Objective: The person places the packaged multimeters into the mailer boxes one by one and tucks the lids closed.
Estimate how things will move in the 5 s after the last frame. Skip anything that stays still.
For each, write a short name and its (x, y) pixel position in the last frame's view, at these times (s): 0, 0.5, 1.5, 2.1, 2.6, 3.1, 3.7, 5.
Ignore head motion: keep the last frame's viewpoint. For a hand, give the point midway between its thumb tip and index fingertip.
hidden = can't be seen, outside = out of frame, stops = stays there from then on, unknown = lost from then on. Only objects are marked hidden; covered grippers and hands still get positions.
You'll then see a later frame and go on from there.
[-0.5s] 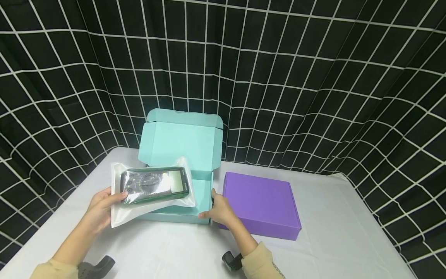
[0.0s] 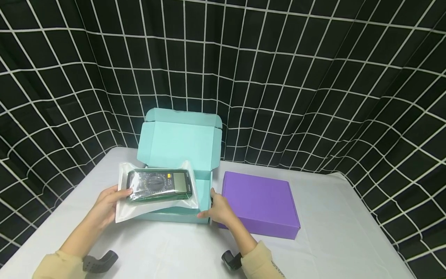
packaged green multimeter: (158, 188) (164, 187) (175, 189) (177, 190) (178, 192) (178, 193) (173, 194) (173, 194)
teal mailer box: (178, 161) (178, 161) (178, 161) (178, 161) (178, 161) (178, 161) (178, 161) (165, 172)
left hand: (139, 187) (144, 185) (157, 184) (155, 186) (156, 190) (155, 191) (141, 158) (138, 154)
right hand: (210, 202) (210, 202) (210, 203) (210, 203) (210, 202) (210, 202) (214, 186) (226, 161)

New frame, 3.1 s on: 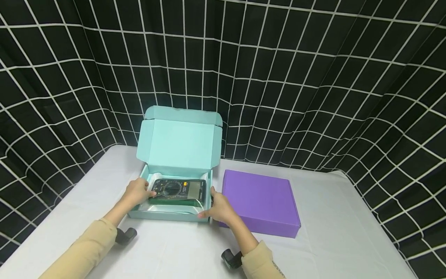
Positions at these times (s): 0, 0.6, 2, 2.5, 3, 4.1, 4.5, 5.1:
teal mailer box: (177, 170) (177, 170) (166, 172) (162, 180) (160, 179) (152, 188) stops
left hand: (155, 190) (140, 156) (138, 152) (137, 164) (133, 161) (120, 169) (122, 178) (125, 188)
right hand: (210, 201) (214, 185) (226, 159) (224, 167) (227, 163) (224, 172) (224, 182) (219, 196)

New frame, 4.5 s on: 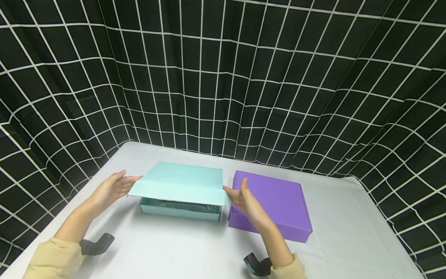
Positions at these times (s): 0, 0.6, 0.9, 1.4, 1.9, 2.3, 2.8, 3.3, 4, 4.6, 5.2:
left hand: (137, 174) (140, 184) (141, 194) (140, 203) (140, 210) (141, 210) (141, 210) (140, 210) (141, 210) (142, 208) (144, 209)
right hand: (237, 182) (231, 197) (227, 204) (225, 212) (223, 214) (223, 215) (224, 218) stops

